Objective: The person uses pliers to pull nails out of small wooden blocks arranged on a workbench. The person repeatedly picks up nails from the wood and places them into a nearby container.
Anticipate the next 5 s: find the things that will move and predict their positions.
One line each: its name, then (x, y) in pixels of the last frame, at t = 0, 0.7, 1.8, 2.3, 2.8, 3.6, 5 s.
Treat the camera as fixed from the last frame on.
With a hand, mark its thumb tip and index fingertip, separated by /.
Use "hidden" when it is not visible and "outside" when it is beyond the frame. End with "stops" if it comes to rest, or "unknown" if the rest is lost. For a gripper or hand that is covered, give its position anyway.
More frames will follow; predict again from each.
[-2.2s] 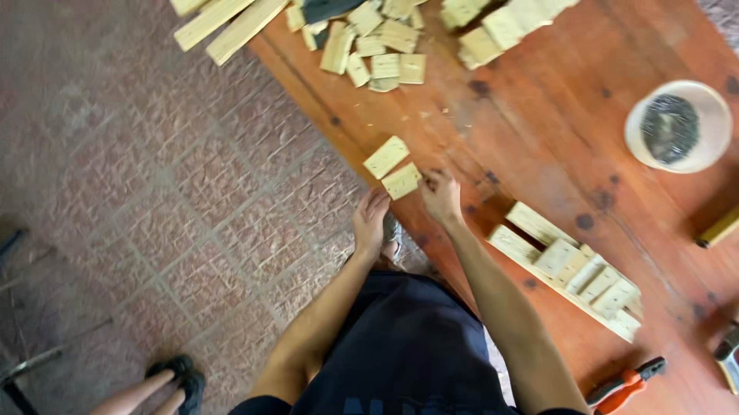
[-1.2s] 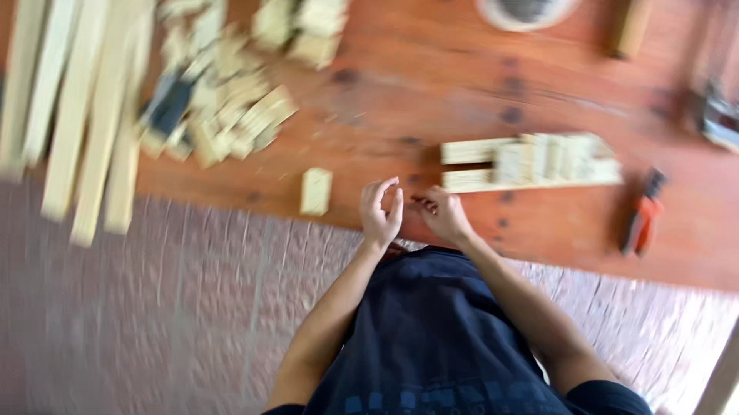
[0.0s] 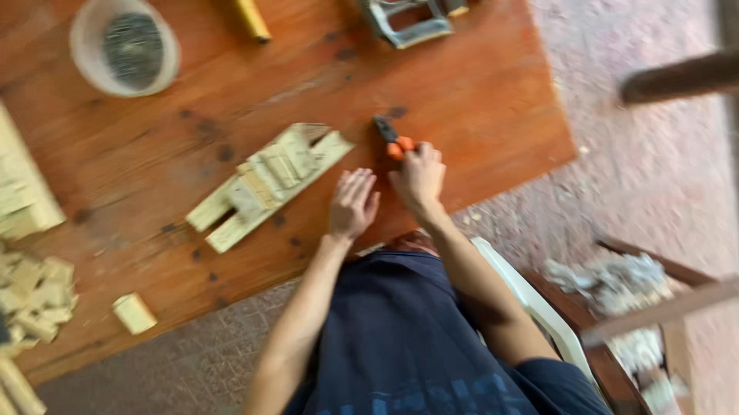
orange-handled pliers: (398, 146) (277, 224) (274, 216) stops
left hand: (380, 192)/(376, 176) (212, 226)/(206, 213) (228, 212)/(207, 194) (240, 215)/(216, 192) stops
right hand: (395, 174)/(406, 162) (279, 251)/(284, 241) (280, 243)/(278, 230) (282, 247)/(278, 233) (278, 252)/(282, 232) (278, 250)/(282, 230) (286, 239)/(284, 230)

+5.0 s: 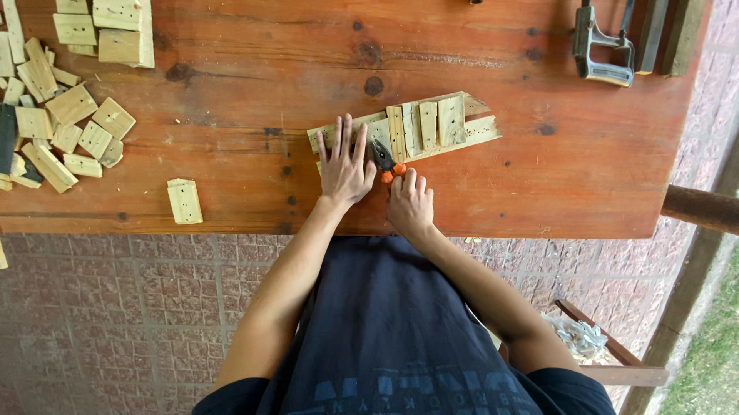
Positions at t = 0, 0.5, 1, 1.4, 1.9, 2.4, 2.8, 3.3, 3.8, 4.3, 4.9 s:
orange-handled pliers: (393, 172) (393, 170) (392, 172) (390, 174) (393, 172) (406, 181) (410, 179) (419, 161) (400, 154) (410, 142) (395, 154)
small metal nail: hidden hidden hidden hidden hidden hidden (393, 151) (371, 89) (349, 26) outside hidden
left hand: (371, 162)/(365, 122) (372, 160)/(366, 120) (370, 164)/(365, 120) (368, 165)/(371, 124) (364, 164)/(370, 122) (371, 163)/(368, 114) (393, 156)/(394, 152) (378, 113)/(384, 122) (334, 19)/(339, 19) outside (374, 147)/(363, 119)
right hand: (396, 198)/(402, 189) (389, 203)/(401, 190) (392, 203)/(401, 186) (396, 208)/(399, 191) (392, 206)/(402, 189) (408, 215)/(404, 203) (402, 216)/(403, 201) (407, 198)/(406, 184) (401, 184)/(389, 174) (410, 175)/(400, 161) (390, 187)/(400, 180)

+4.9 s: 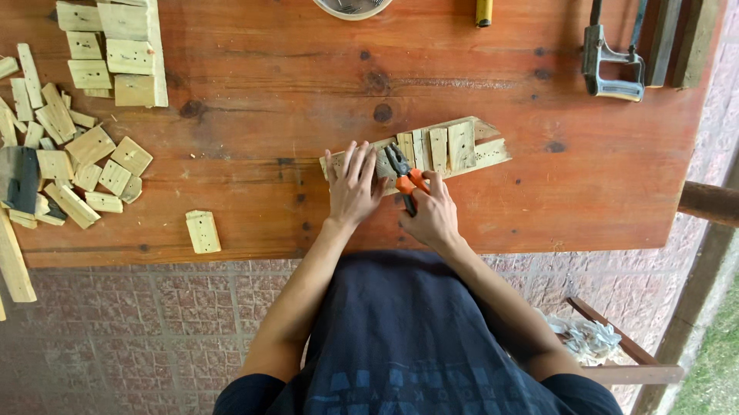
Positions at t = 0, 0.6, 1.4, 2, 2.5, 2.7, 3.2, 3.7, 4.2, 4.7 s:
orange-handled pliers: (409, 180) (398, 175) stops
left hand: (388, 175)/(377, 149) (384, 179)/(379, 156) (386, 176)/(381, 154) (383, 177)/(383, 152) (374, 189)/(379, 150) stops
right hand: (405, 213)/(415, 205) (391, 209)/(406, 194) (393, 205)/(404, 195) (394, 214)/(413, 189) (383, 213)/(412, 185) (383, 213)/(410, 186) (382, 204)/(411, 185) (377, 202)/(403, 192) stops

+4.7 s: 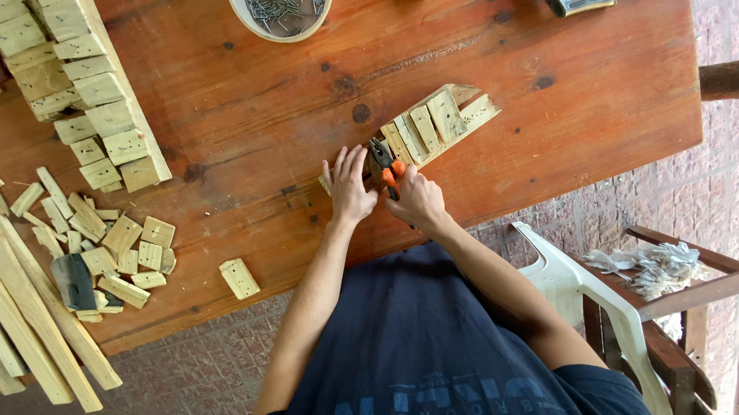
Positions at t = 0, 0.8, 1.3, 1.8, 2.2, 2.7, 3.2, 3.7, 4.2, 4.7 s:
orange-handled pliers: (393, 173) (393, 173) (395, 185) (398, 189) (392, 182) (402, 169) (399, 171) (414, 170) (506, 135) (530, 126)
small metal nail: hidden hidden hidden (374, 161) (372, 144) (334, 101) (291, 37) hidden hidden hidden
left hand: (372, 192)/(366, 151) (373, 190)/(365, 151) (389, 191)/(360, 143) (376, 165)/(375, 159) (371, 145)/(370, 147) (323, 103)/(334, 106) (288, 41)/(291, 42) (346, 85)/(346, 77) (405, 193)/(385, 134) (395, 188)/(372, 142)
right hand: (388, 201)/(407, 185) (390, 201)/(409, 183) (395, 209)/(397, 199) (394, 215)/(392, 210) (384, 207)/(393, 210) (396, 181)/(396, 182) (395, 181)/(396, 181) (407, 184)/(400, 175) (500, 153)/(528, 133) (519, 149)/(554, 126)

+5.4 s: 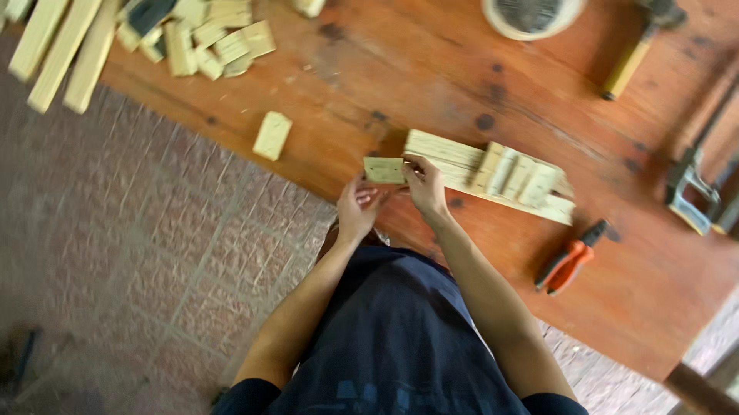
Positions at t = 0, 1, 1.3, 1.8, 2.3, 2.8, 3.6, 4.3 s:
small greyish wooden block: (385, 171) (291, 151) (289, 146) stops
long wooden slat with holes: (479, 158) (479, 158) (479, 158) (486, 161) (484, 162) (491, 158) (500, 163) (500, 163)
left hand: (391, 190)/(364, 171) (272, 166)/(276, 167) (295, 174)/(294, 179) (437, 181)/(441, 132) (471, 170)/(463, 140) (473, 158)/(467, 135) (489, 187)/(499, 163) (554, 279)/(580, 270)
right hand: (401, 169)/(401, 157) (294, 139)/(297, 128) (319, 149)/(323, 143) (448, 205)/(451, 199) (478, 190)/(502, 194) (486, 196)/(504, 201) (493, 224)/(506, 222) (559, 276)/(581, 276)

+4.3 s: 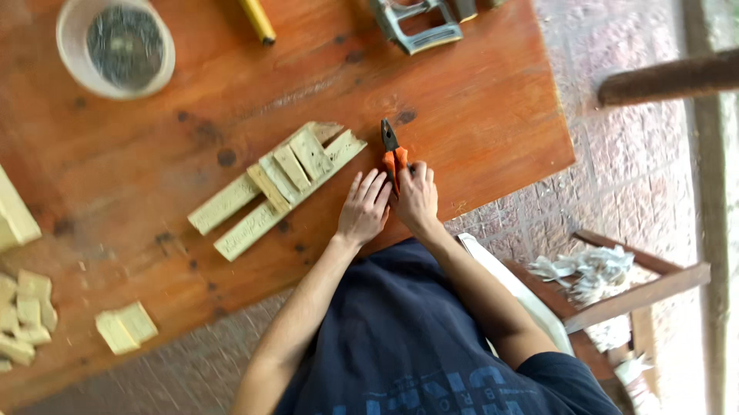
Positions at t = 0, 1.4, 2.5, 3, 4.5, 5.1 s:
orange-handled pliers: (395, 158) (343, 175) (349, 172) (347, 177) (349, 176) (343, 195)
left hand: (388, 205)/(391, 182) (319, 192)/(312, 172) (316, 185)/(315, 172) (316, 183)/(315, 171) (313, 183)/(312, 170) (308, 182)/(309, 180)
right hand: (393, 196)/(404, 180) (347, 203)/(358, 197) (351, 195)/(366, 190) (348, 200)/(362, 194) (352, 197)/(362, 202) (346, 224)/(354, 224)

